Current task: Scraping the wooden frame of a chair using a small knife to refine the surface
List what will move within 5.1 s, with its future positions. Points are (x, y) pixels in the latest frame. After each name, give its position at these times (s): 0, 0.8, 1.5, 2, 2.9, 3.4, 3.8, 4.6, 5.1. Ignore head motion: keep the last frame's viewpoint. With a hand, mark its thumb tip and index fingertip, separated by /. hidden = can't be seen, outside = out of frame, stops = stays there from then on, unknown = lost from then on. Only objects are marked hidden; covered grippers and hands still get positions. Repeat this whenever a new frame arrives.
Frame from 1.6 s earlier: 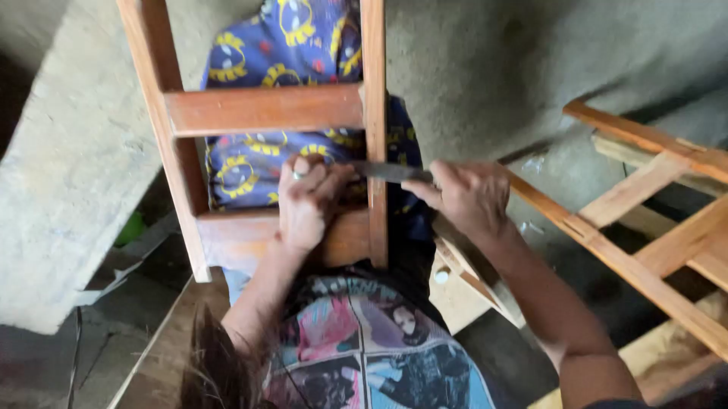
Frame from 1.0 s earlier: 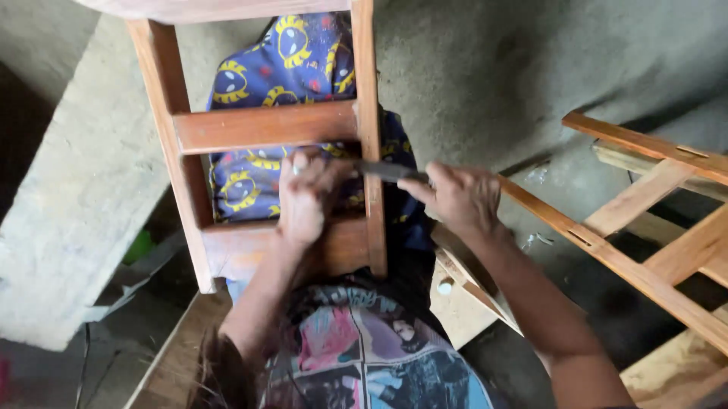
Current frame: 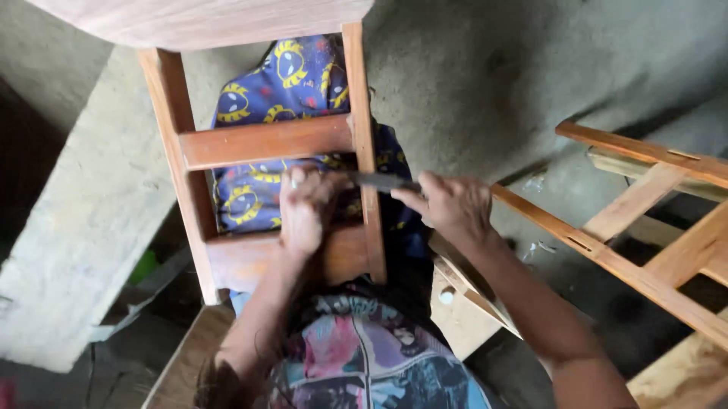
small knife with wooden handle: (402, 184) (398, 172) (467, 152) (431, 138) (379, 142) (386, 177) (387, 175) (388, 178) (383, 167)
left hand: (342, 185)/(345, 184) (340, 172)/(342, 172) (342, 177)/(308, 130) (340, 176)/(311, 134) (252, 167)/(251, 158) (343, 172)/(351, 171) (351, 175)/(355, 181) (348, 180)/(353, 187) (342, 171)/(349, 182)
right hand: (393, 191)/(437, 204) (387, 183)/(436, 188) (457, 159)/(469, 171) (439, 149)/(439, 162) (379, 146)/(412, 149) (378, 187)/(408, 179) (379, 184)/(415, 181) (374, 190)/(410, 189) (369, 180)/(402, 175)

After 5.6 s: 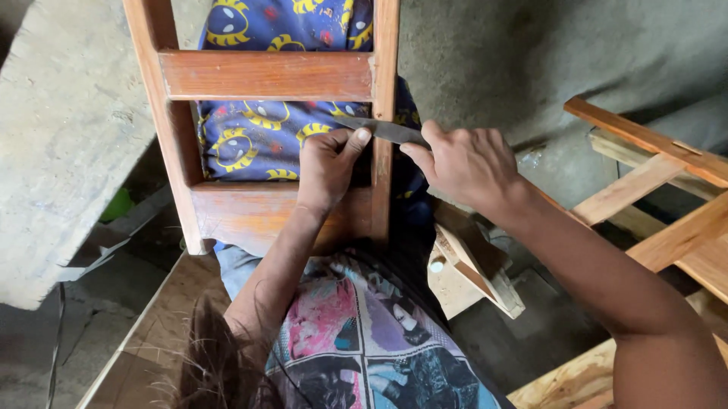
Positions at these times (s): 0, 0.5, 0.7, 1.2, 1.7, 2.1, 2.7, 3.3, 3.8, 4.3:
small knife with wooden handle: (412, 136) (416, 123) (490, 84) (406, 109) (404, 149) (409, 145) (438, 165) (444, 139) (417, 133) (414, 133)
left hand: (364, 134)/(364, 148) (364, 143)/(363, 147) (406, 176)/(401, 125) (354, 118)/(349, 91) (359, 155)/(363, 157) (366, 142)/(363, 150) (387, 231)/(384, 182) (359, 179)/(349, 149) (377, 127)/(375, 124) (370, 124)/(372, 124)
right hand: (402, 147)/(441, 147) (408, 136)/(441, 143) (498, 99)/(506, 128) (406, 114)/(444, 108) (412, 147)/(436, 154) (415, 149)/(436, 156) (450, 176)/(468, 170) (443, 150)/(447, 137) (415, 149)/(421, 127) (403, 146)/(420, 125)

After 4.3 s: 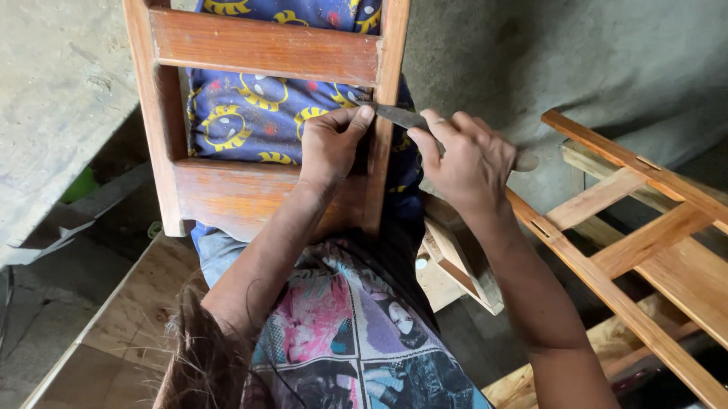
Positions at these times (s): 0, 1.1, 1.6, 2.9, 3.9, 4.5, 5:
small knife with wooden handle: (419, 123) (412, 101) (414, 129) (459, 118) (469, 129) (462, 140) (458, 147)
left hand: (373, 111)/(373, 112) (353, 163)/(342, 145) (313, 163)/(304, 153) (487, 115)/(464, 103) (487, 136)/(467, 129) (481, 148)/(462, 146) (478, 152)/(459, 151)
right hand: (410, 133)/(427, 113) (399, 105)/(437, 106) (408, 145)/(455, 147) (533, 74)/(514, 88) (554, 106)/(541, 116) (547, 110)/(533, 130) (538, 121)/(524, 138)

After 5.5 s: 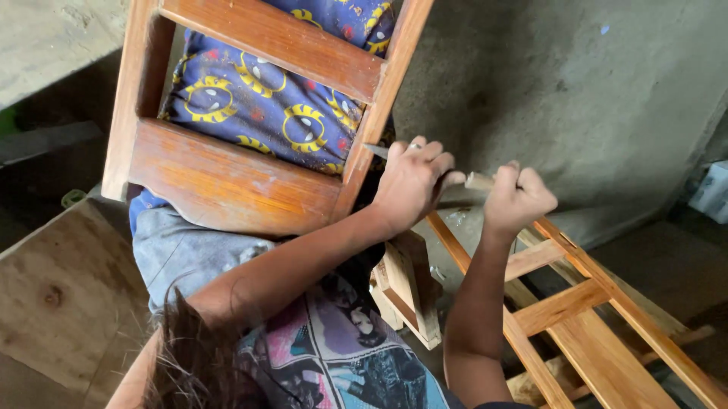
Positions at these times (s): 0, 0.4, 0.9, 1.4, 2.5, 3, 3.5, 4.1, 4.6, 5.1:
small knife with wooden handle: (446, 173) (447, 164) (446, 169) (446, 173) (410, 151) (407, 132) (407, 147) (416, 135) (405, 180) (454, 128)
left hand: (465, 179)/(447, 175) (467, 170)/(450, 167) (468, 175)/(450, 171) (465, 179)/(447, 174) (378, 150)/(380, 50) (383, 104)/(377, 44) (381, 106)/(351, 61) (383, 98)/(352, 52) (336, 134)/(314, 122) (377, 184)/(392, 128)
right hand: (514, 167)/(501, 181) (517, 157)/(502, 169) (516, 163)/(503, 177) (510, 171)/(497, 183) (409, 155)/(441, 173) (398, 135)/(426, 158) (392, 144)/(422, 167) (402, 133)/(434, 153) (404, 186)/(427, 198) (462, 136)/(467, 158)

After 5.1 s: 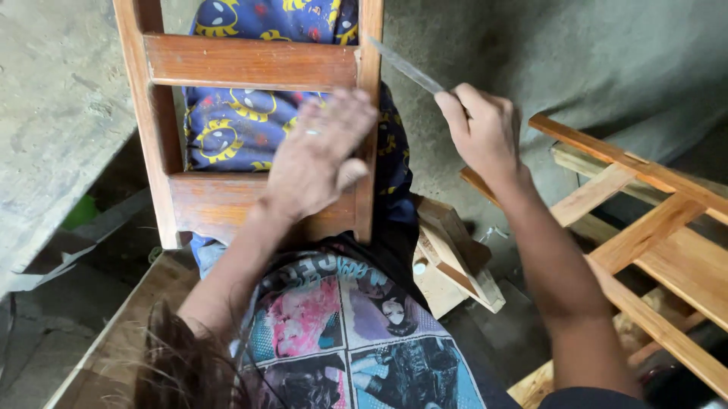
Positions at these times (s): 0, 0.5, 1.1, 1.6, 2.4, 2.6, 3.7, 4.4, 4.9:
small knife with wooden handle: (436, 87) (419, 132) (402, 132) (397, 161) (400, 163) (402, 138) (397, 145) (400, 138) (406, 131)
left hand: (370, 169)/(371, 110) (338, 133)/(369, 149) (346, 120)/(330, 119) (347, 152)/(328, 154) (351, 158)/(329, 158) (341, 128)/(329, 136) (348, 138)/(328, 141) (345, 129)/(333, 137) (350, 122)/(330, 128)
right hand: (445, 93)/(459, 113) (422, 140)/(433, 157) (386, 133)/(422, 141) (386, 161)/(418, 171) (387, 162)/(420, 176) (395, 139)/(427, 160) (387, 146)/(416, 155) (388, 142)/(424, 152) (394, 133)/(434, 150)

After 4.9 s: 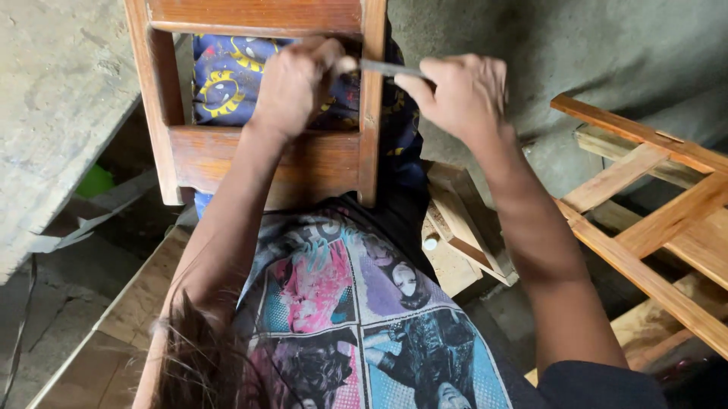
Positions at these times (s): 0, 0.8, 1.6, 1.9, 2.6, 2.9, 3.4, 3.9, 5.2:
small knife with wooden handle: (409, 72) (401, 87) (394, 117) (403, 66) (397, 124) (396, 109) (392, 113) (387, 50) (405, 34)
left hand: (349, 60)/(329, 68) (349, 84)/(322, 94) (343, 108)/(324, 114) (351, 53)/(330, 54) (344, 115)/(330, 112) (344, 98)/(330, 97) (332, 102)/(334, 96) (334, 39)/(316, 41) (354, 14)/(343, 9)
right hand: (397, 75)/(440, 95) (391, 92)/(437, 108) (387, 121)/(423, 132) (394, 71)/(437, 86) (389, 122)/(425, 139) (385, 109)/(422, 125) (382, 115)/(420, 131) (374, 56)/(418, 68) (398, 31)/(433, 55)

